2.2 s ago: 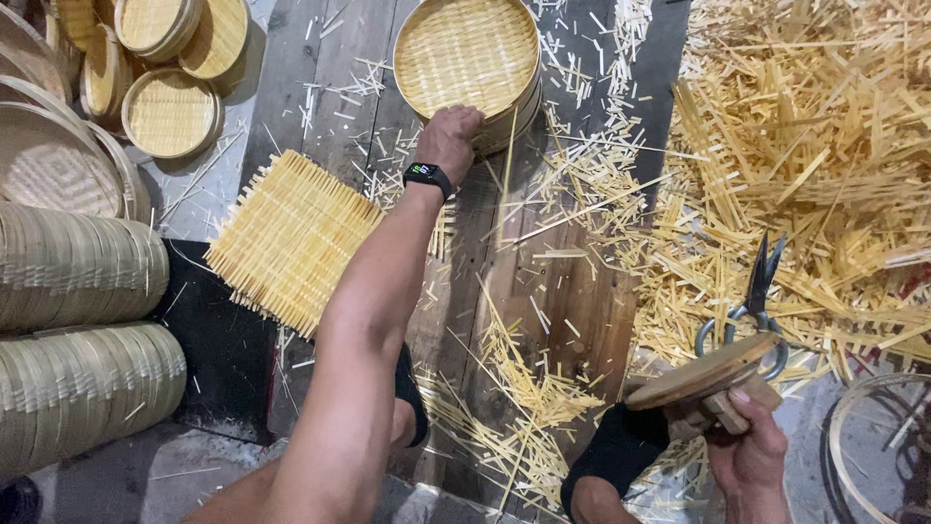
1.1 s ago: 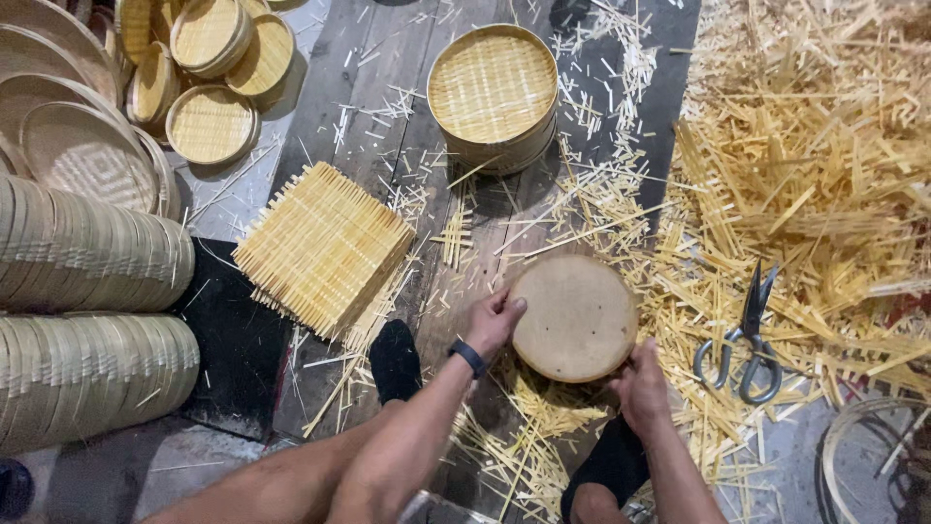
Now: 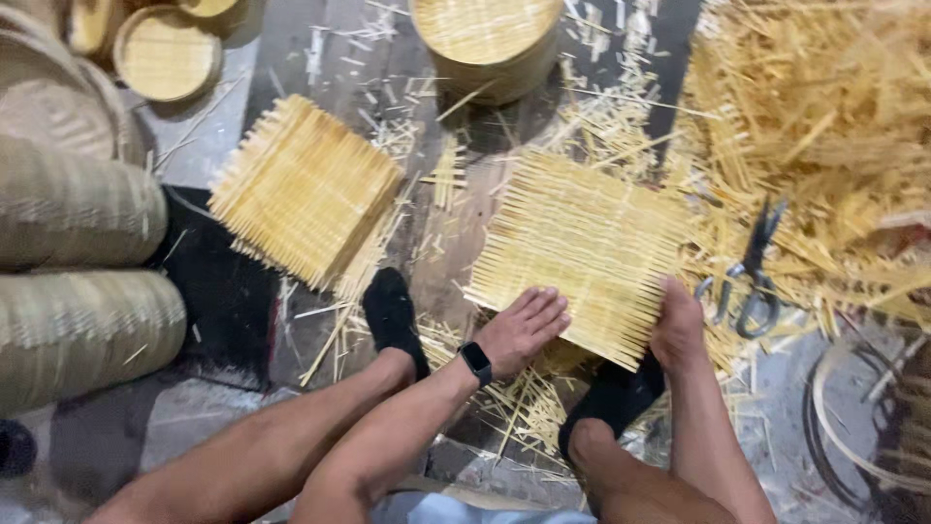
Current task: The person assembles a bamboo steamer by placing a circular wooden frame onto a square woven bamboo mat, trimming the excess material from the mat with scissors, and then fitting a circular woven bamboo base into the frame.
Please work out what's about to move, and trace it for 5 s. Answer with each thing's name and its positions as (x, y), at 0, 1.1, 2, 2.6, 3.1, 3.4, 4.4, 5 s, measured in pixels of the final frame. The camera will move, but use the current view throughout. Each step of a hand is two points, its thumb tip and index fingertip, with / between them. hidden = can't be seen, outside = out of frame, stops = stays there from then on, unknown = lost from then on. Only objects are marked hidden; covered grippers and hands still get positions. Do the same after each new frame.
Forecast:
square woven bamboo mat: (579, 255) (606, 277) stops
thin bamboo hoop: hidden outside (713, 453) (670, 485) (631, 313) (614, 331) (595, 265) (591, 264)
left hand: (543, 330)/(568, 305) (454, 235)/(429, 212) (674, 320)/(689, 319) (590, 273)/(591, 354) (530, 233)/(537, 266) (514, 229)/(522, 264) (527, 244)/(519, 233) (524, 247)/(519, 236)
right hand: (673, 285)/(661, 282) outside (752, 475)/(803, 441) (605, 345)/(631, 350) (792, 296)/(743, 323) (772, 286)/(723, 317) (671, 279)/(678, 271) (668, 272)/(677, 268)

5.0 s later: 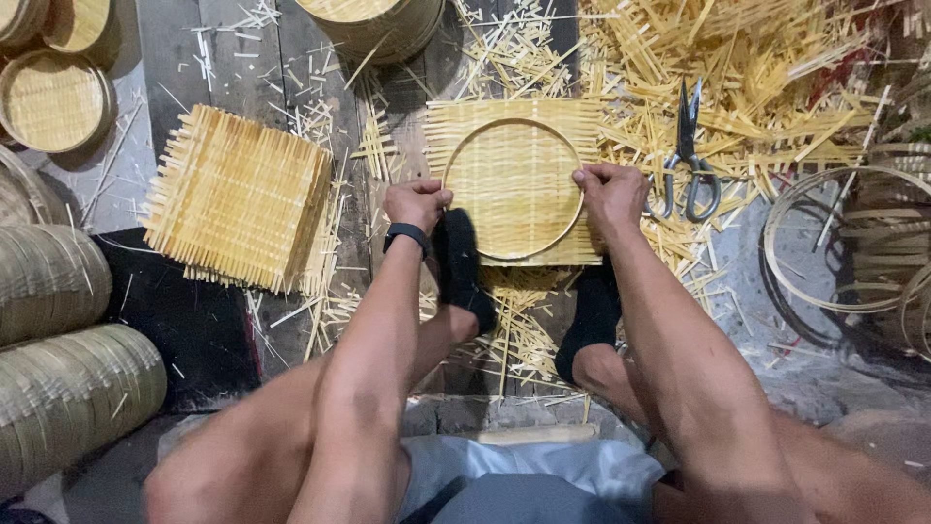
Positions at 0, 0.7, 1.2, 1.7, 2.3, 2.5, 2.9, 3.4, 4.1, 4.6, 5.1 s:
round wooden mold with handle: hidden hidden hidden hidden hidden hidden hidden (510, 197) (518, 206) (521, 213) (524, 218)
square woven bamboo mat: (514, 182) (514, 182) (535, 176) (522, 179) (515, 191) (517, 199) (519, 202) (514, 200) (523, 205) (528, 209) (527, 219)
thin bamboo hoop: (512, 189) (515, 199) (528, 195) (520, 193) (513, 202) (515, 209) (518, 208) (511, 202) (518, 210) (521, 214) (522, 222)
large metal scissors: (684, 157) (684, 157) (684, 157) (684, 157) (684, 157) (684, 157) (684, 157) (684, 157) (676, 214) (618, 194) (609, 183)
left hand: (447, 193)/(439, 184) (450, 199)/(443, 190) (521, 128)/(520, 120) (518, 123)/(520, 125) (516, 127)/(497, 150) (498, 138)/(475, 171) (508, 134)/(495, 159) (481, 238)/(493, 220) (538, 242)/(527, 161) (544, 222)/(513, 167) (531, 244)/(545, 182)
right hand: (579, 173)/(587, 168) (579, 187)/(585, 182) (482, 261)/(489, 203) (529, 140)/(533, 121) (548, 127)/(547, 165) (550, 129)/(557, 170) (574, 132)/(572, 167) (688, 208)/(695, 213) (645, 238)/(658, 242) (609, 220)/(633, 203) (589, 215)/(626, 205)

